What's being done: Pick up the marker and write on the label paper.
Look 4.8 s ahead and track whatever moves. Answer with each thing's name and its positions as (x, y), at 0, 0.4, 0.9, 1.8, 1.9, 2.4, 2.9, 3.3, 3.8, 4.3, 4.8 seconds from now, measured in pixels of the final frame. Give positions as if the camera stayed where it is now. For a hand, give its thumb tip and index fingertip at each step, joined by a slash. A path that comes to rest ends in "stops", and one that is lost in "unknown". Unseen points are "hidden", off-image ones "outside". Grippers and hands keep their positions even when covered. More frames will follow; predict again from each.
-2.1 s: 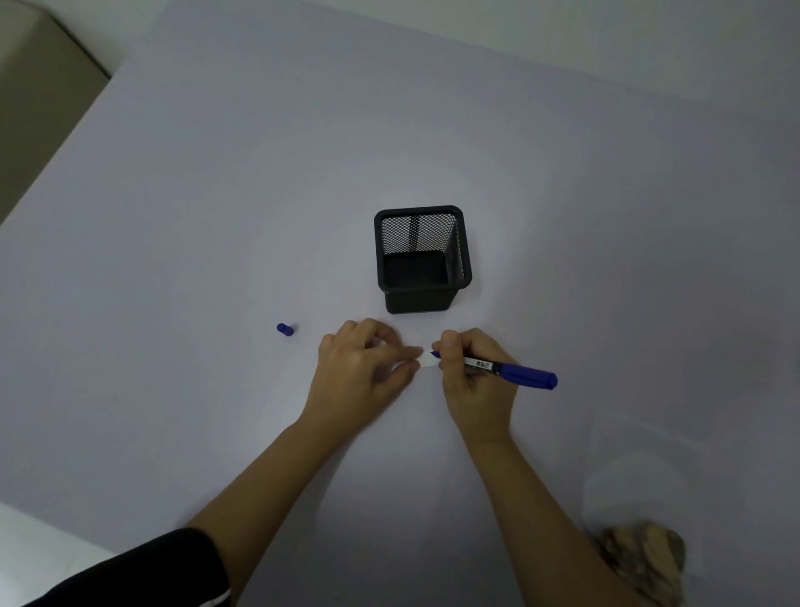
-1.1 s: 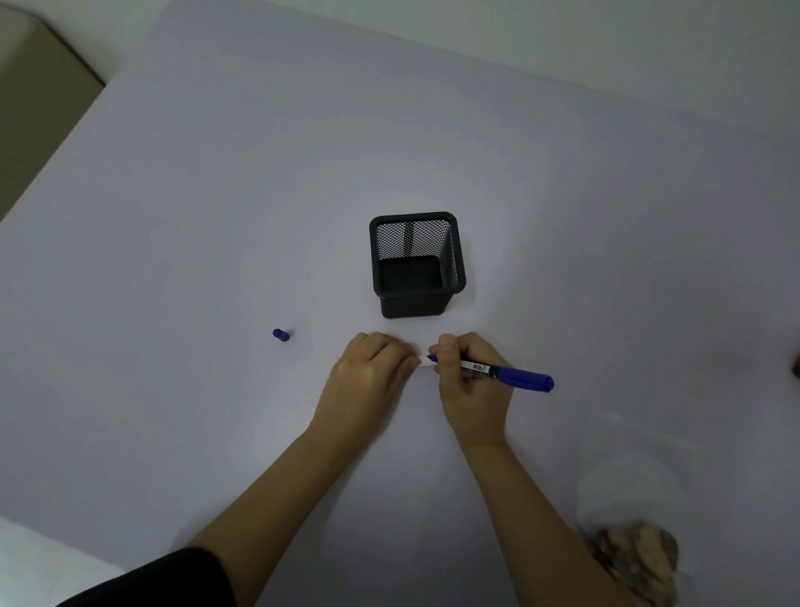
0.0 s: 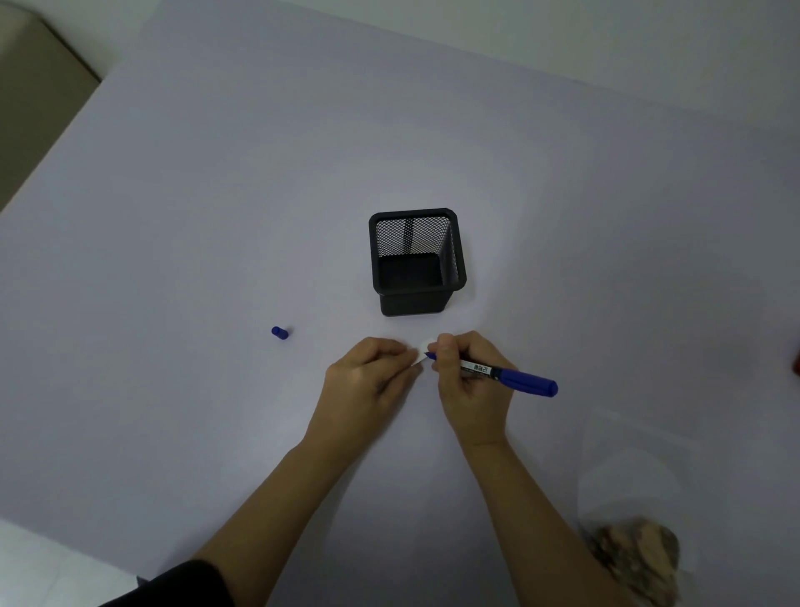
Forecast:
blue marker pen: (492, 373) (488, 378) (479, 363) stops
right hand: (450, 333)/(436, 353) (447, 336)/(431, 352) (435, 337)/(435, 356) (429, 339)/(430, 359) (431, 337)/(430, 359) stops

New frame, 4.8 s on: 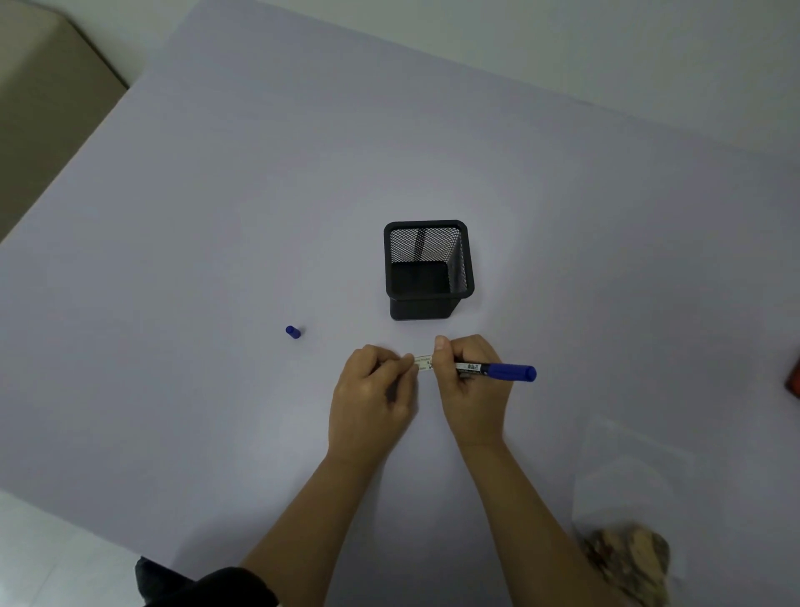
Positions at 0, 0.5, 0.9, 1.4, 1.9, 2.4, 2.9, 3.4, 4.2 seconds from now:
blue marker pen: (482, 369) (479, 373) (478, 373) (475, 372) (477, 372) (479, 369) (472, 372) (476, 376) (528, 359)
right hand: (444, 339)/(443, 364) (442, 342)/(440, 365) (443, 341)/(441, 364) (442, 340)/(442, 364) (444, 342)/(444, 364) (444, 341)/(442, 363) (439, 344)/(441, 365) (444, 340)/(442, 364) (490, 325)/(476, 350)

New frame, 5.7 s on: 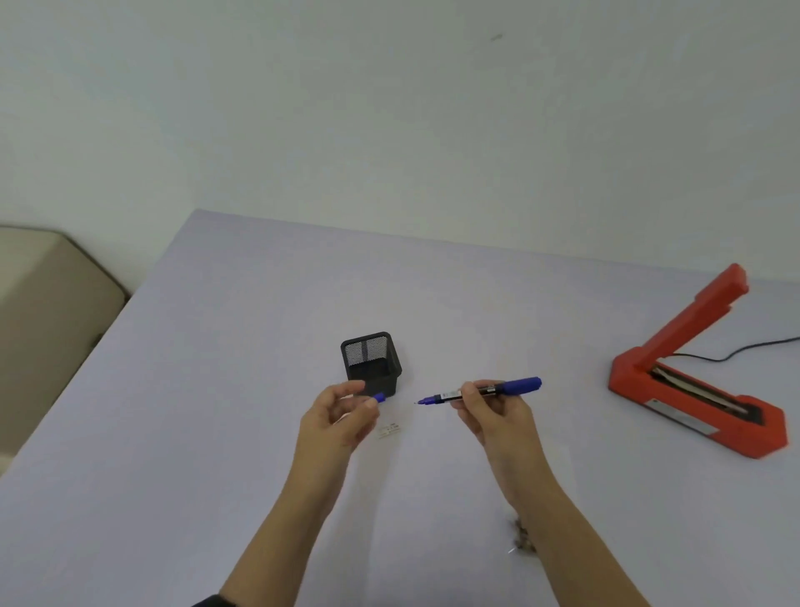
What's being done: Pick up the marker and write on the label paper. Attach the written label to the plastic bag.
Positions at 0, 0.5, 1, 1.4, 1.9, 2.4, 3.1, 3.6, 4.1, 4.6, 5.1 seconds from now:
blue marker pen: (481, 392) (480, 390) (467, 384) (411, 329) (367, 360) (376, 357) stops
small blue marker cap: (379, 398) (408, 402) (415, 402) (374, 357) hidden hidden hidden hidden hidden hidden hidden
small white label: (386, 431) (386, 431) (386, 431) (386, 431) (386, 431) (386, 431) (389, 421) (399, 413) (402, 413) stops
left hand: (370, 407)/(371, 390) (399, 405)/(406, 396) (399, 397)/(410, 401) (357, 350)/(359, 336) (347, 372)/(350, 343) (340, 405)/(339, 399) (386, 417)/(387, 417) (391, 424)/(393, 404) (389, 433)/(386, 409) (393, 439)/(387, 419) (384, 422)/(395, 427)
right hand: (466, 385)/(464, 388) (465, 385)/(466, 386) (447, 384)/(448, 382) (427, 309)/(435, 299) (362, 348)/(367, 332) (434, 383)/(432, 374) (396, 413)/(396, 413) (406, 414)/(401, 403) (417, 417)/(412, 406) (414, 421)/(411, 408) (415, 425)/(407, 413)

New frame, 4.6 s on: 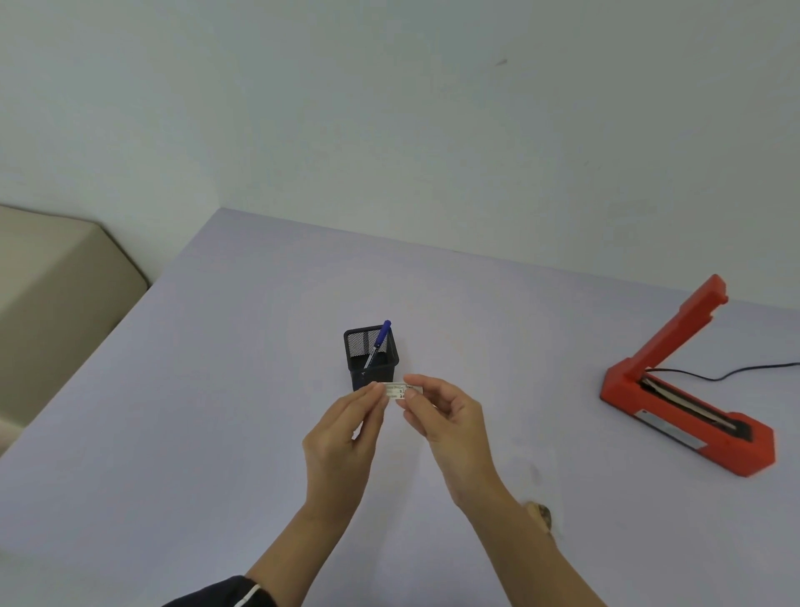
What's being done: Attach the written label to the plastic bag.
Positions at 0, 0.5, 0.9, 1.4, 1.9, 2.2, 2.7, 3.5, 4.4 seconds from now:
small white label: (396, 390) (395, 395) (388, 401) (381, 395) (361, 392) (365, 412) (455, 451) (534, 474) (539, 476)
white label backing paper: hidden hidden hidden (396, 398) (389, 410) (387, 429) stops
left hand: (383, 403)/(380, 389) (377, 391)/(387, 394) (369, 392)/(381, 402) (359, 387)/(372, 393) (338, 389)/(349, 395) (342, 409)/(351, 417) (437, 442)/(443, 442) (518, 464)/(522, 469) (535, 490)/(523, 468)
right hand: (405, 391)/(402, 378) (405, 395)/(399, 382) (398, 402)/(390, 389) (382, 408)/(378, 387) (392, 417)/(390, 403) (391, 430)/(390, 410) (518, 464)/(517, 447) (556, 479)/(549, 473) (541, 477)/(545, 474)

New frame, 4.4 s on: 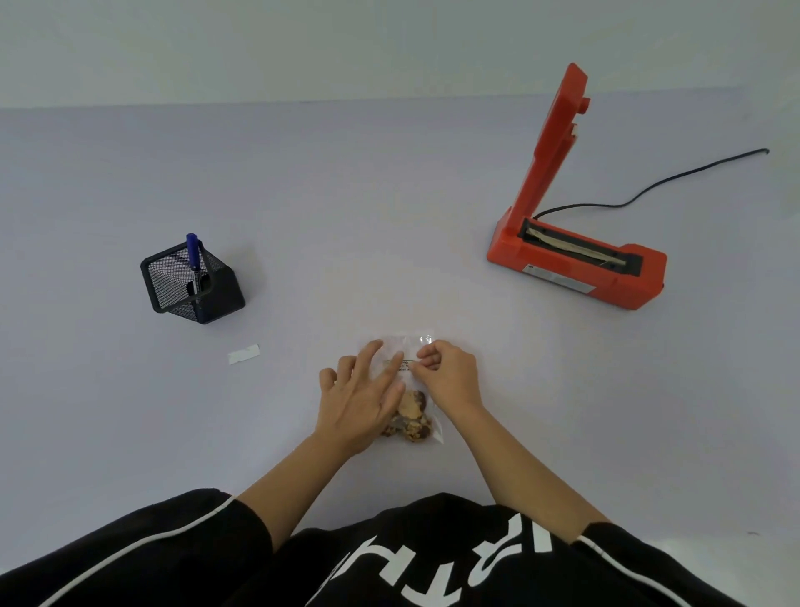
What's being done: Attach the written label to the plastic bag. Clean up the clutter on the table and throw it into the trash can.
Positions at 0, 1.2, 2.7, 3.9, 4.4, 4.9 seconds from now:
small white label: (404, 365) (393, 366) (393, 366) (373, 139) (368, 121) (369, 125)
clear plastic bag of brown pieces: (410, 403) (410, 403) (410, 403) (375, 169) (371, 148) (370, 149)
left hand: (397, 381)/(394, 358) (382, 394)/(383, 358) (380, 380)/(376, 344) (357, 161)/(334, 155) (352, 138)/(332, 132) (239, 241)/(181, 203)
right hand: (413, 362)/(418, 357) (406, 390)/(404, 356) (409, 378)/(419, 335) (381, 176)/(412, 155) (378, 148)/(408, 133) (339, 243)/(354, 216)

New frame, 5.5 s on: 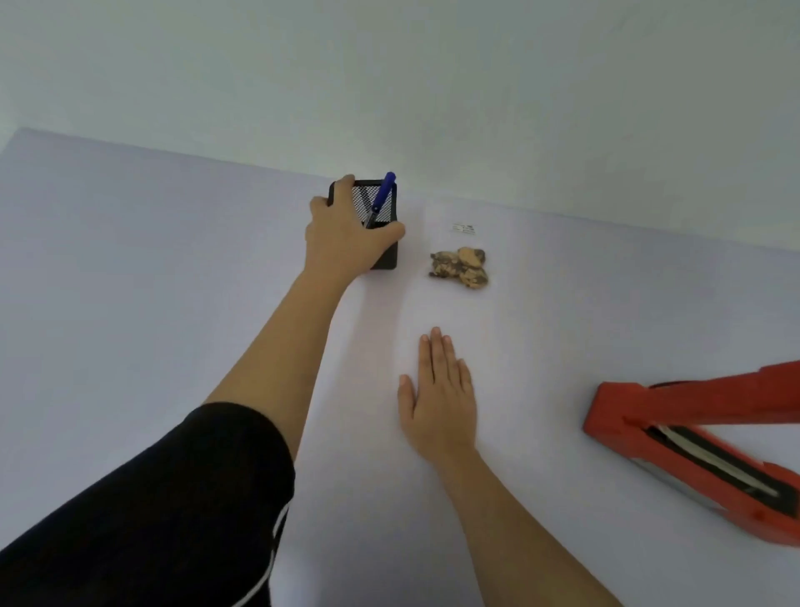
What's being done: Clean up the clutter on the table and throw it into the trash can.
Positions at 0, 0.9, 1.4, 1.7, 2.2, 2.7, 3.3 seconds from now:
blue marker pen: (378, 205) (406, 173) (406, 173) (406, 173) (406, 173) (406, 173) hidden
white label backing paper: (272, 495) (272, 495) (272, 495) (271, 489) (238, 509) outside outside
black mesh pen holder: (371, 224) (400, 182) (400, 182) (400, 182) (400, 182) (400, 182) hidden
left hand: (400, 222)/(353, 174) (332, 327)/(332, 294) (262, 506)/(254, 481) (264, 498)/(257, 494) (217, 524)/(228, 517) outside outside
right hand: (409, 375)/(431, 337) (382, 409)/(397, 375) (292, 561)/(335, 497) (291, 553)/(334, 496) (294, 552)/(332, 492) outside outside

